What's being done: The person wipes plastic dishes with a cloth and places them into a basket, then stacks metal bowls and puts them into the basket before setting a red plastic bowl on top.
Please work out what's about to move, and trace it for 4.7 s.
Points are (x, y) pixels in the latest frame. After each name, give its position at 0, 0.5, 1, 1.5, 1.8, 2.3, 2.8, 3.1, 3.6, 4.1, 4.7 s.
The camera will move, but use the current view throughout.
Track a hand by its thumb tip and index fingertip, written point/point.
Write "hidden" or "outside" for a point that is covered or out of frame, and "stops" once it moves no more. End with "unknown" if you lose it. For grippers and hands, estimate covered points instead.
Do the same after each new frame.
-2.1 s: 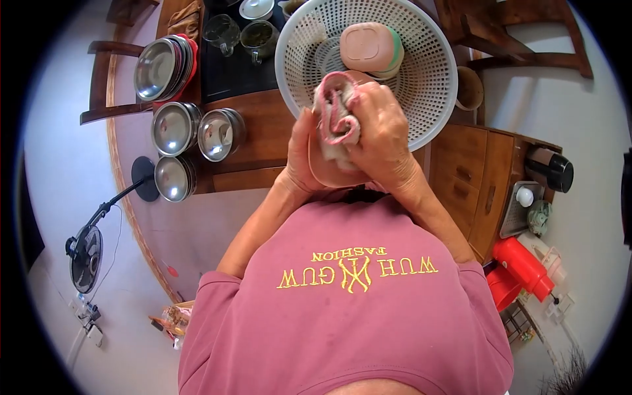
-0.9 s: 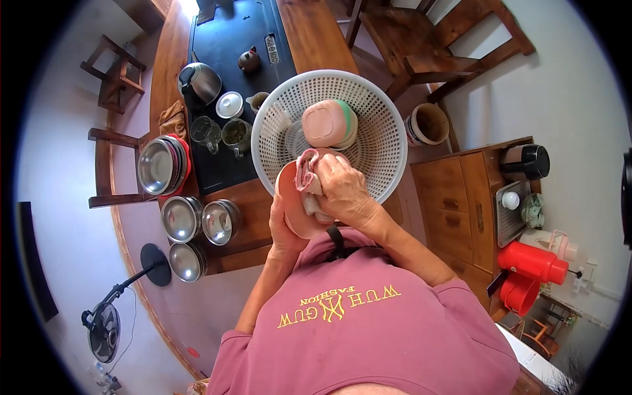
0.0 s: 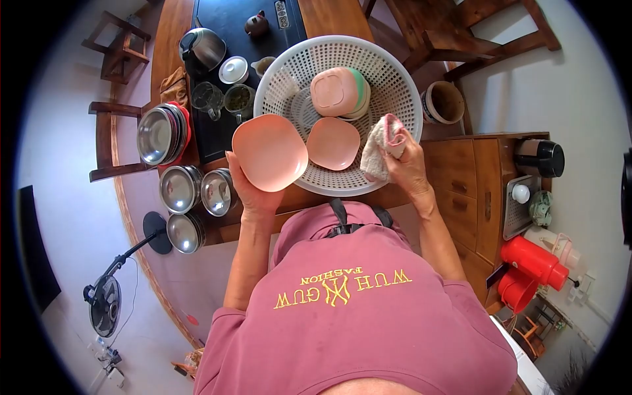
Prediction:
white cloth with pink trim: (381, 147) (383, 146) (382, 145) (382, 145) (383, 145) (383, 144) (387, 141) (343, 140) (363, 146) (344, 177) (256, 203)
pink plastic dish: (270, 152) (284, 122) (333, 90) stops
pink plastic dish: (333, 143) (333, 143) (333, 143) (333, 143) (336, 138) (325, 141) (329, 150) (327, 165) (317, 188) (286, 187) (246, 212)
left hand: (223, 153)/(257, 129) (253, 109)/(278, 97) (302, 81)/(289, 81) (336, 111)/(328, 92) (353, 150)/(341, 152) (345, 162)/(342, 162) (334, 157)/(339, 154) (337, 161)/(345, 156) (294, 202)/(303, 208) (247, 200)/(262, 184) (249, 210)/(254, 180)
right hand: (380, 149)/(385, 134) (381, 147)/(390, 134) (383, 147)/(391, 134) (383, 145)/(392, 135) (382, 147)/(391, 136) (382, 146)/(392, 136) (387, 134)/(386, 128) (329, 163)/(340, 126) (353, 138)/(347, 129) (335, 163)/(335, 150) (238, 216)/(238, 195)

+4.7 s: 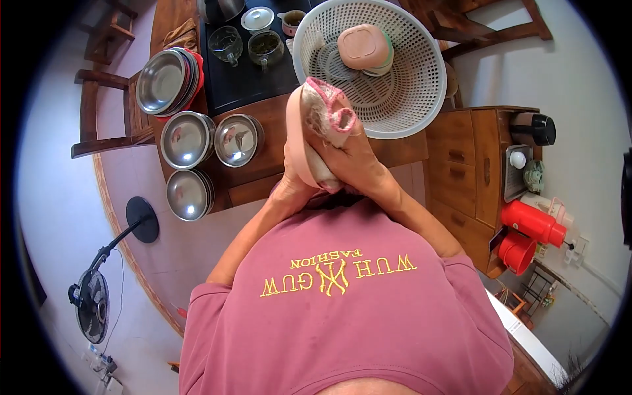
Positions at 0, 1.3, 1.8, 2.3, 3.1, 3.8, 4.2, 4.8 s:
white cloth with pink trim: (327, 118) (325, 126) (303, 122) stops
pink plastic dish: (302, 136) (227, 168) (280, 132) (365, 54) (355, 47) stops
stack of small steel bowls: (238, 140) (238, 140) (238, 140) (238, 140) (238, 140) (248, 141) (289, 130) (366, 102)
left hand: (323, 123)/(322, 96) (209, 117)/(231, 135) (225, 110)/(251, 104) (278, 119)/(289, 114) (228, 165)/(230, 162) (241, 156)/(233, 136) (265, 135)/(282, 131) (346, 69)/(356, 72)
right hand: (304, 133)/(307, 107) (316, 132)/(320, 103) (308, 153)/(302, 125) (378, 58)/(377, 55) (285, 93)/(279, 77) (272, 138)/(273, 110) (310, 88)/(285, 73) (403, 69)/(384, 65)

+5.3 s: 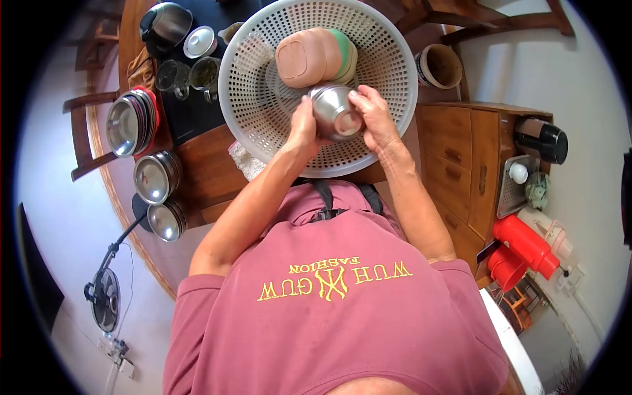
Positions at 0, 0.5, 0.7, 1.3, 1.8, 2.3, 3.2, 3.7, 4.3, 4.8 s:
stack of small steel bowls: (334, 112) (346, 107) (343, 109) (329, 111) (355, 104) stops
stack of patterned steel bowls: (167, 220) (167, 220) (167, 220) (169, 218) (209, 208) (281, 124) (295, 120) (290, 107) (287, 91) (282, 90)
single steel bowl: (164, 222) (164, 222) (164, 222) (166, 220) (193, 204) (267, 97) (274, 86) (269, 71) (229, 78) (223, 124)
left hand: (305, 96)/(320, 102) (321, 109)/(307, 93) (250, 165)/(260, 156) (173, 225)/(172, 220) (207, 220)/(210, 203) (236, 102)/(234, 81) (252, 85)/(258, 66) (250, 62)/(258, 37) (194, 76)/(200, 51) (197, 128)/(200, 109)
right hand: (351, 91)/(354, 86) (353, 96)/(362, 76) (348, 99)/(356, 79) (292, 119)/(295, 101) (214, 214)/(193, 165) (334, 100)/(306, 93) (326, 102)/(313, 114) (303, 121)/(326, 104) (282, 98)/(310, 64) (282, 81)/(305, 82)

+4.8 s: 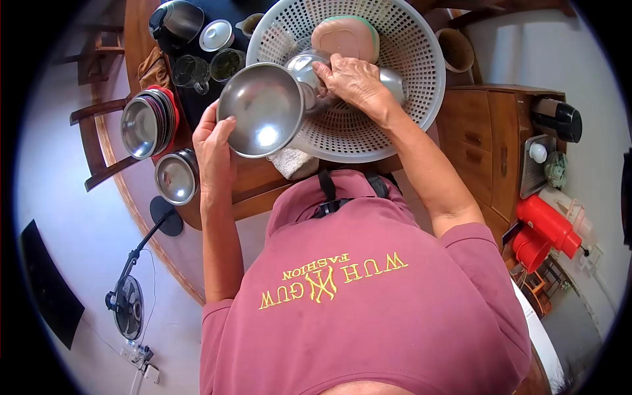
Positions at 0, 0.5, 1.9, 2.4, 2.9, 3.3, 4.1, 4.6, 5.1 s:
single steel bowl: (261, 110) (302, 146) (318, 104) stops
stack of medium steel bowls: (178, 178) (178, 178) (178, 178) (181, 176) (216, 197) (308, 143) (384, 45) (382, 38) (374, 41)
left hand: (230, 116)/(231, 96) (268, 149)/(283, 129) (169, 201)/(165, 204) (185, 186)/(181, 177) (207, 206)/(210, 187) (278, 131)/(299, 113) (377, 47)/(399, 71) (358, 75)/(366, 85) (227, 182)/(237, 173)
right hand: (315, 67)/(335, 67) (333, 175)/(331, 108) (279, 383)/(259, 379) outside (242, 233)/(212, 193) (328, 171)/(315, 88) (398, 6)/(396, 23) (393, 4)/(405, 11) (380, 47)/(380, 20)

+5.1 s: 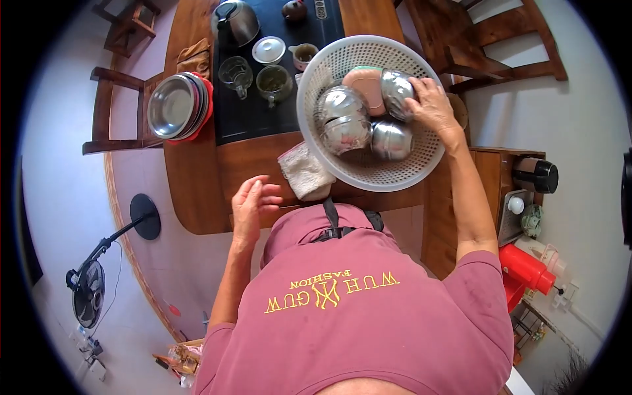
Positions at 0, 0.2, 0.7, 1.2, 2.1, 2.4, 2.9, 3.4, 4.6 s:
stack of wide metal basins: (178, 106) (178, 106) (176, 106) (178, 108) (216, 196) (221, 204) (213, 196) (286, 197) (378, 110)
red plastic bowl: (207, 104) (207, 104) (206, 99) (207, 106) (233, 175) (250, 197) (254, 191) (331, 219) (365, 159)
left hand: (258, 181)/(267, 177) (209, 183)/(215, 178) (156, 116)/(158, 119) (164, 117)/(163, 103) (194, 202)/(194, 192) (203, 212)/(205, 199) (188, 199)/(194, 183) (249, 173)/(268, 157) (335, 114)/(346, 141)
right hand: (408, 100)/(412, 78) (405, 93)/(413, 70) (271, 96)/(267, 77) (227, 130)/(229, 114) (223, 181)/(246, 169) (228, 188)/(250, 181) (251, 192)/(263, 176) (342, 244)/(373, 175) (440, 125)/(417, 114)

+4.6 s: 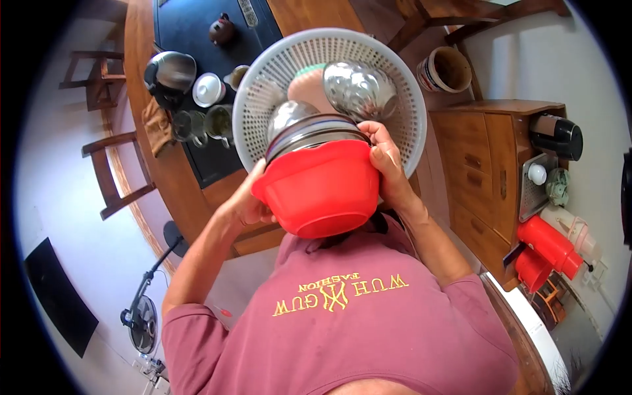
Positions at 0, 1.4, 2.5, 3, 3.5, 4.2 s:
stack of wide metal basins: (314, 135) hidden (303, 186) stops
red plastic bowl: (319, 190) (309, 158) (299, 158) (307, 170) (313, 155) (304, 161)
left hand: (272, 154)/(294, 176) (257, 181)/(294, 180) (267, 184)/(260, 161) outside outside outside
right hand: (376, 153)/(358, 128) (352, 113)/(345, 112) (322, 173)/(331, 125) (327, 188)/(342, 147) (363, 177)/(372, 149) (341, 166)/(364, 127)

